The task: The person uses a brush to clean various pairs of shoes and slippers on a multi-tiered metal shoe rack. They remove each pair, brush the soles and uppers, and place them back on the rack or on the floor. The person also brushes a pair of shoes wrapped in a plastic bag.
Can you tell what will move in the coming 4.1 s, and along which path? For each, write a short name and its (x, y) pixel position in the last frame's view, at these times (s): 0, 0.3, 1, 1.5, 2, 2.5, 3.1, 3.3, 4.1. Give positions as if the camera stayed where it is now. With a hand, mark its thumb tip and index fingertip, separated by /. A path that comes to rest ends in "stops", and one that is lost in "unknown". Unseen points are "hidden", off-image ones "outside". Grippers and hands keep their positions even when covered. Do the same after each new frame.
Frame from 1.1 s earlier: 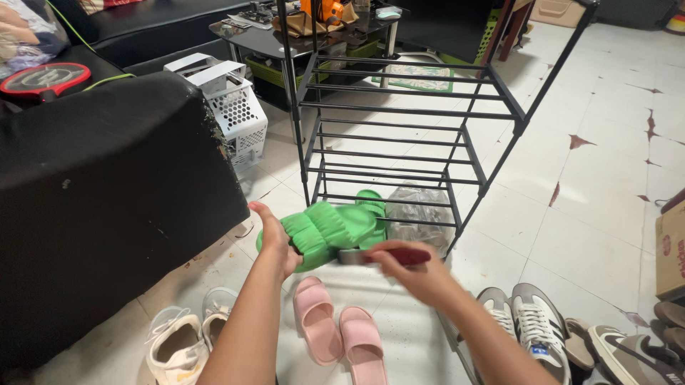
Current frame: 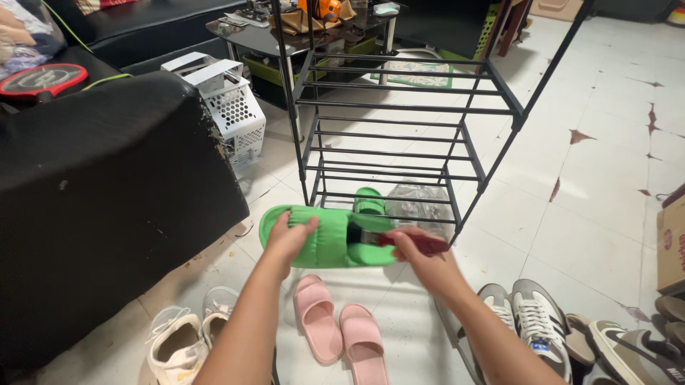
green slide slipper: (330, 237) (325, 238) (334, 279) (332, 293) (324, 247) (319, 249) (318, 236) (307, 236) (315, 232)
red-handled paintbrush: (396, 240) (388, 246) (397, 230) (375, 250) (404, 253) (415, 237) (386, 257) (419, 250) (406, 255)
left hand: (314, 219)/(295, 214) (317, 223)/(289, 211) (338, 287)/(349, 266) (338, 282)/(347, 264) (314, 234)/(289, 222) (302, 229)/(275, 225) (311, 219)/(286, 207) (302, 219)/(277, 204) (331, 217)/(313, 198)
right hand: (399, 232)/(391, 233) (388, 243)/(381, 241) (392, 235)/(386, 231) (373, 252)/(368, 246) (400, 243)/(394, 245) (409, 233)/(405, 231) (385, 253)/(382, 255) (418, 238)/(419, 241) (396, 254)/(398, 249)

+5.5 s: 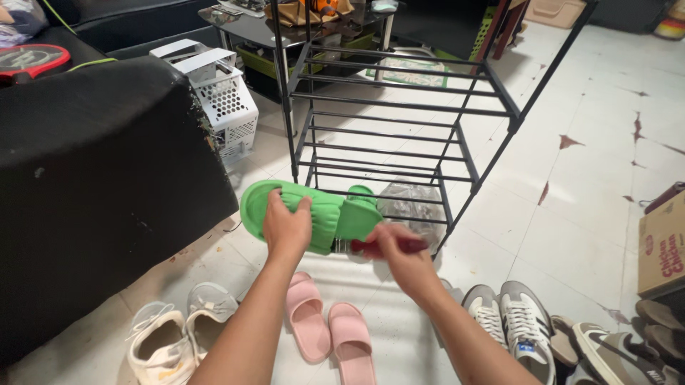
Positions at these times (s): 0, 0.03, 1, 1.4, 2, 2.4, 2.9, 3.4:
green slide slipper: (311, 216) (310, 217) (295, 243) (331, 234) (371, 261) (353, 270) (336, 217) (335, 211)
red-handled paintbrush: (375, 246) (374, 248) (440, 223) (381, 301) (392, 287) (358, 288) (375, 280) (377, 281)
left hand: (306, 199)/(280, 191) (304, 199)/(278, 191) (265, 216)/(258, 227) (351, 220)/(328, 196) (348, 283)/(325, 267) (352, 295)/(346, 291) (327, 242)/(310, 221) (322, 229)/(317, 213)
right hand: (386, 225)/(376, 236) (387, 226)/(378, 237) (437, 211)/(426, 224) (349, 257)/(350, 271) (383, 234)/(381, 247) (362, 243)/(360, 250) (358, 248)/(356, 253) (360, 251)/(356, 255)

